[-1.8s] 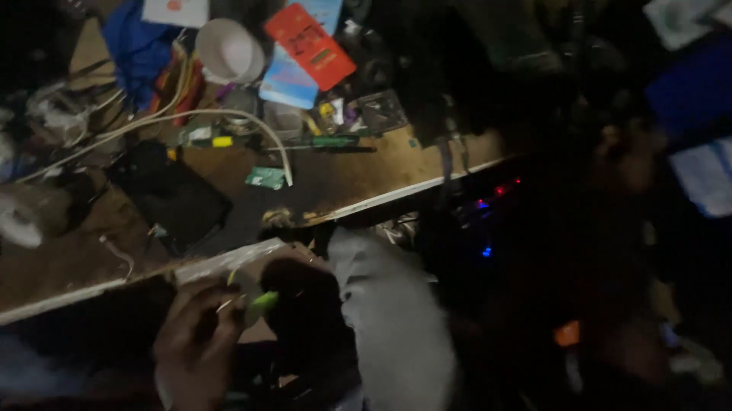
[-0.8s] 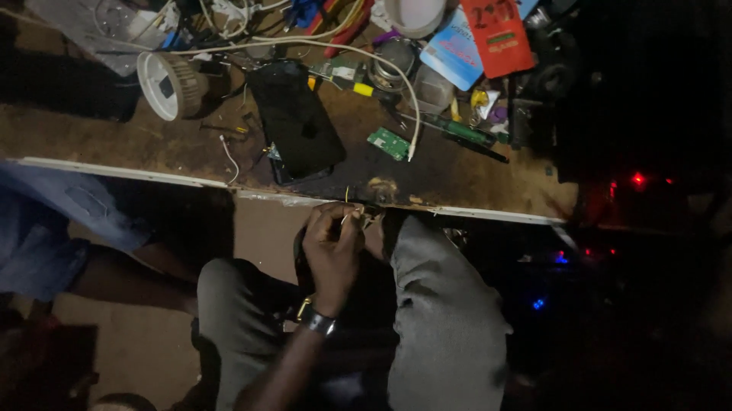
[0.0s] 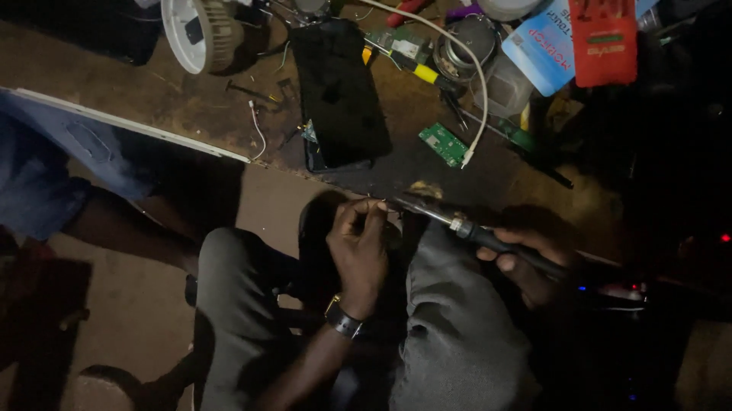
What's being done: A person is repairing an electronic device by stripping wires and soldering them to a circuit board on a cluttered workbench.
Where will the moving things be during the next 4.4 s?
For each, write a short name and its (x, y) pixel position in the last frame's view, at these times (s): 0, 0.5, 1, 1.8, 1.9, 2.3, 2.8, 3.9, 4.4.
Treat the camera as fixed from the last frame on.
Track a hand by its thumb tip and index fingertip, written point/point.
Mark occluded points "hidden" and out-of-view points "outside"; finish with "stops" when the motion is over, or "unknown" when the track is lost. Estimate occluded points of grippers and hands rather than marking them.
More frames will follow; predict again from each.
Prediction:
soldering iron: (486, 237) (472, 233) stops
right hand: (501, 261)/(498, 238) (486, 245)/(483, 229) (484, 246)/(480, 230) (482, 251)/(478, 238) (484, 248)/(480, 231) (486, 246)/(482, 233) (488, 245)/(482, 228) (489, 251)/(483, 235) (486, 252)/(482, 239)

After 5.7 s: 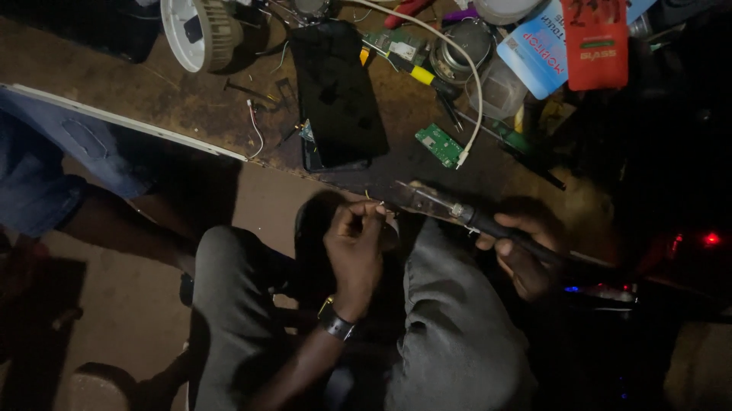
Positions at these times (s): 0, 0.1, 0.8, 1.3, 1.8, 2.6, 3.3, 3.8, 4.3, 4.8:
soldering iron: (486, 224) (487, 222) (526, 245) (502, 244) (570, 247) (521, 218) (630, 244) hidden hidden hidden
round LED board with wires: (388, 235) (388, 238) (430, 291) (465, 323) (452, 291) (437, 360) (416, 337) (392, 329) (378, 340) (364, 351)
small green battery with wires: hidden hidden hidden hidden (461, 268) (459, 333) (444, 289) (434, 298) (416, 290) (410, 290)
left hand: (381, 209)/(382, 212) (381, 214)/(384, 217) (416, 268)/(414, 266) (484, 313)/(481, 313) (429, 278)/(424, 269) (456, 296)/(458, 282) (409, 261)/(412, 247) (408, 264)/(409, 263) (394, 265)/(393, 260) (373, 252)/(379, 256)
right hand: (501, 243)/(499, 217) (498, 240)/(500, 215) (503, 277)/(518, 233) (489, 281)/(492, 255) (528, 256)/(579, 221) (485, 241)/(517, 192) (631, 285)/(655, 246) (618, 330)/(610, 319) (621, 361)/(617, 349) (654, 358)/(649, 342)

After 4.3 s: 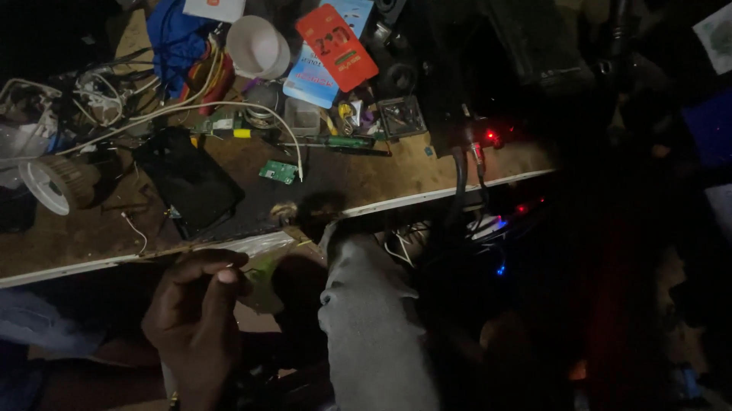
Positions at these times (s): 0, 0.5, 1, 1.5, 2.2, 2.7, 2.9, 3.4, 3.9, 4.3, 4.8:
round LED board with wires: (233, 325) (220, 337) (207, 350) outside outside outside outside outside (168, 408) (178, 402) (180, 404)
small green battery with wires: (258, 280) (254, 282) (184, 310) (196, 312) (211, 314) (214, 295) (211, 302) (198, 301) (194, 299) (190, 300) (196, 291)
left hand: (226, 269)/(227, 267) (206, 268)/(214, 269) (134, 307)/(142, 306) (107, 361)/(119, 346) (101, 358)/(113, 346) (113, 366)/(126, 356) (119, 368)/(132, 358) (135, 373)/(142, 368) (144, 375)/(156, 369) (152, 374)/(166, 368) (157, 377)/(163, 367)
right hand: (553, 262)/(547, 254) (541, 243)/(535, 233) (361, 271)/(353, 251) (188, 367)/(225, 365) (216, 329)/(202, 295) (205, 300)/(210, 278) (197, 300)/(203, 283) (185, 292)/(189, 287) (181, 289)/(181, 288) (174, 288)/(179, 292) (178, 278)/(181, 281)

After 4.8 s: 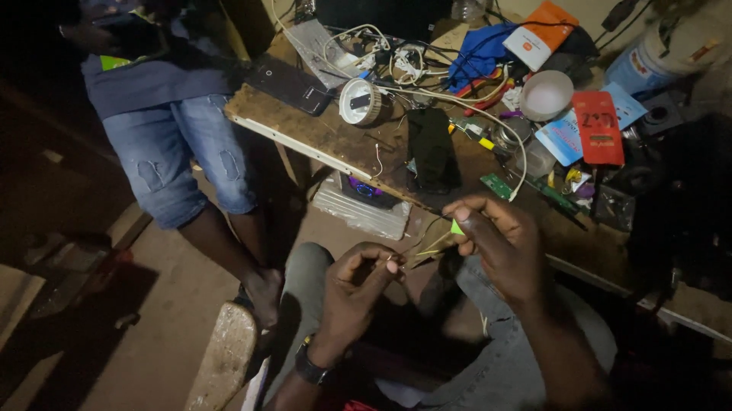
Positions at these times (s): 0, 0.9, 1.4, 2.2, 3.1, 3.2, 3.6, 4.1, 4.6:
round LED board with wires: (395, 292) hidden hidden (404, 259) (385, 281) (384, 279) (377, 278) (376, 280) (383, 289)
small green battery with wires: (459, 227) (453, 247) (452, 249) (452, 247) (442, 238) (443, 237) (436, 235) (433, 228) (455, 230)
left hand: (394, 264)/(395, 260) (405, 271)/(406, 271) (395, 265)/(405, 256) (406, 232)/(410, 227) (396, 240)/(403, 244) (391, 238)/(399, 241) (381, 232)/(389, 237) (378, 235)/(388, 237) (389, 246)/(398, 246)
right hand: (461, 211)/(448, 214) (456, 236)/(442, 230) (456, 238)/(441, 233) (440, 251)/(430, 237) (447, 230)/(431, 222) (446, 233)/(429, 222) (436, 234)/(424, 210) (433, 240)/(436, 226) (426, 231)/(421, 222)

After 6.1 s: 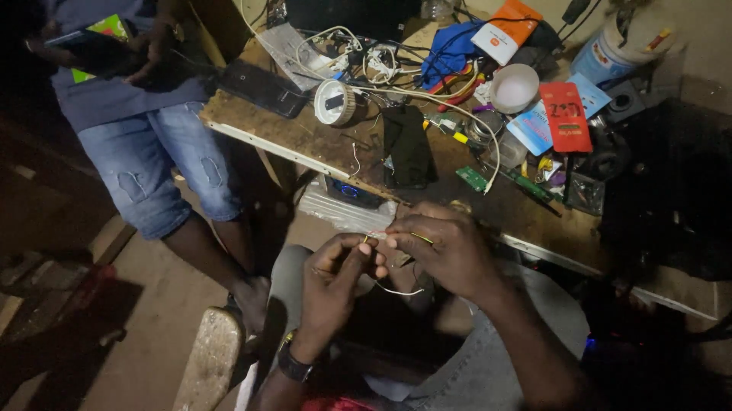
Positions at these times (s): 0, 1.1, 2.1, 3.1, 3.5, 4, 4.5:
round LED board with wires: (361, 283) (362, 283) (361, 282) (365, 281) (370, 281) (379, 287) (385, 300)
small green battery with wires: (422, 239) (422, 238) (422, 239) (438, 227) (442, 230) (414, 267) (422, 294)
left hand: (366, 245)/(376, 247) (366, 246)/(376, 252) (366, 245)/(376, 247) (363, 244)/(372, 251) (371, 248)/(382, 253) (380, 257)/(390, 253) (383, 270)/(390, 274)
right hand: (393, 236)/(388, 234) (392, 237)/(389, 235) (391, 239)/(388, 238) (405, 227)/(404, 219) (409, 229)/(408, 223) (398, 267)/(405, 260) (403, 300)/(408, 284)

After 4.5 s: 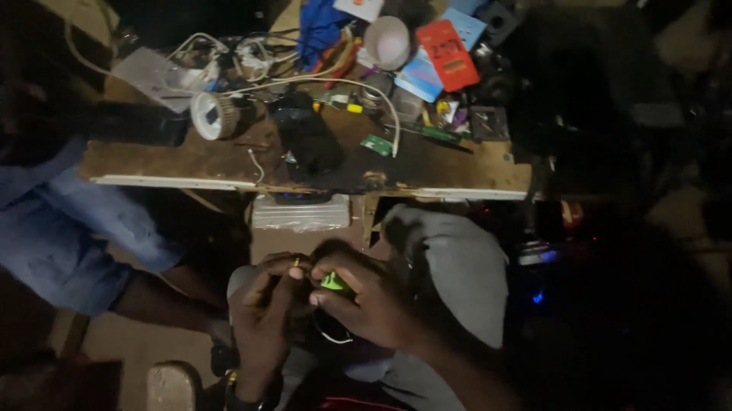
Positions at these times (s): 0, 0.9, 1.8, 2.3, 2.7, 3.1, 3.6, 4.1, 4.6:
round LED board with wires: (304, 300) (324, 319) hidden hidden hidden hidden hidden hidden hidden
small green battery with wires: (333, 282) (339, 296) hidden hidden hidden hidden hidden hidden hidden
small red push switch: hidden hidden hidden hidden hidden (327, 78) (295, 186) (267, 210) (250, 221)
left hand: (296, 271)/(305, 272) (312, 291)/(323, 293) (299, 262)/(306, 264) (302, 251)/(308, 263) (302, 252)/(309, 257) (302, 252)/(309, 261) (249, 244)/(264, 255) (205, 256)/(224, 266) (181, 269)/(212, 274)
right hand: (315, 294)/(316, 277) (390, 244)/(380, 240) (376, 93)/(370, 86) (381, 87)/(382, 81) (370, 85)/(370, 73) (333, 77)/(336, 75) (300, 189)/(294, 179) (273, 216)/(257, 195) (255, 221)/(242, 215)

